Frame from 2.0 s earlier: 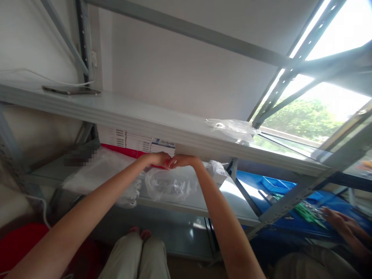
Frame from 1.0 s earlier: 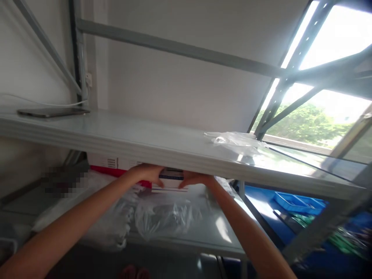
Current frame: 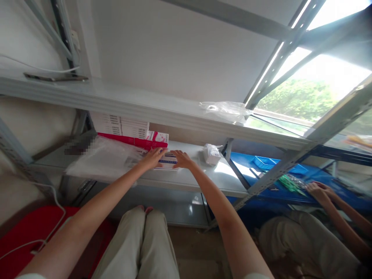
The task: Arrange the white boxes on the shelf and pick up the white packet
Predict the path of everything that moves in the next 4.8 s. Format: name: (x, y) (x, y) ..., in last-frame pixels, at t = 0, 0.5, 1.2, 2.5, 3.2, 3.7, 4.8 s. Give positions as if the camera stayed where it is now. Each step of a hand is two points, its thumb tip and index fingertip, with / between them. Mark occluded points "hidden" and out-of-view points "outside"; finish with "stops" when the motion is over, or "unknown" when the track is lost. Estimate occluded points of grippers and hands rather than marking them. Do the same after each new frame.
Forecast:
left hand: (161, 166)/(167, 150) (150, 165)/(151, 163) (152, 170)/(151, 170) (154, 178)/(155, 180) (155, 167)/(158, 168) (154, 161)/(156, 160) (157, 155)/(159, 155)
right hand: (174, 168)/(170, 151) (179, 169)/(181, 163) (180, 171)/(179, 175) (175, 170)/(176, 161) (179, 168)/(182, 162) (181, 161)/(181, 152) (174, 173)/(171, 160)

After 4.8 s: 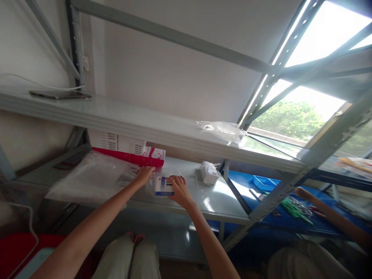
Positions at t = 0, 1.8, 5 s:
left hand: (153, 172)/(154, 172) (150, 181)/(153, 180) (151, 159)/(155, 163)
right hand: (169, 193)/(167, 179) (180, 182)/(179, 174) (188, 168)/(185, 170)

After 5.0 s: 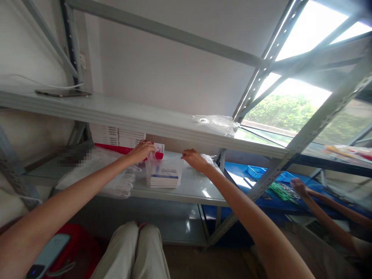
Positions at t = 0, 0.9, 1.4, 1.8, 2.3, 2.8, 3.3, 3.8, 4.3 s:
clear plastic bag: (164, 170) (165, 174) stops
left hand: (151, 152)/(154, 156) (165, 151)/(163, 152) (167, 158)/(168, 158) (172, 163)/(171, 165) (173, 163)/(176, 162) (167, 164)/(169, 164) (170, 169)/(171, 162) (165, 168)/(166, 169) (166, 166)/(168, 167)
right hand: (186, 159)/(182, 162) (185, 151)/(178, 161) (167, 159)/(172, 163) (167, 160)/(171, 163) (153, 156)/(150, 157) (170, 161)/(165, 164) (169, 164)/(168, 170) (170, 167)/(169, 169) (172, 167)/(170, 168)

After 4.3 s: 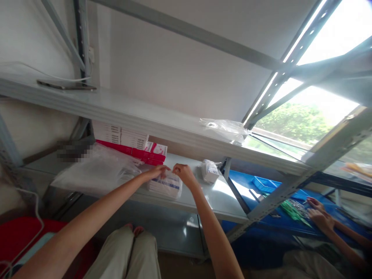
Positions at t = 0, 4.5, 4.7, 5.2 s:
stack of white boxes with blue stripe: (166, 184) (216, 169) stops
clear plastic bag: (166, 182) (215, 168) stops
left hand: (167, 171)/(170, 173) (212, 172)/(208, 165) (210, 173)/(208, 166) (210, 176)/(210, 170)
right hand: (173, 173)/(172, 174) (227, 172)/(225, 168) (223, 174)/(228, 172) (217, 173)/(221, 171)

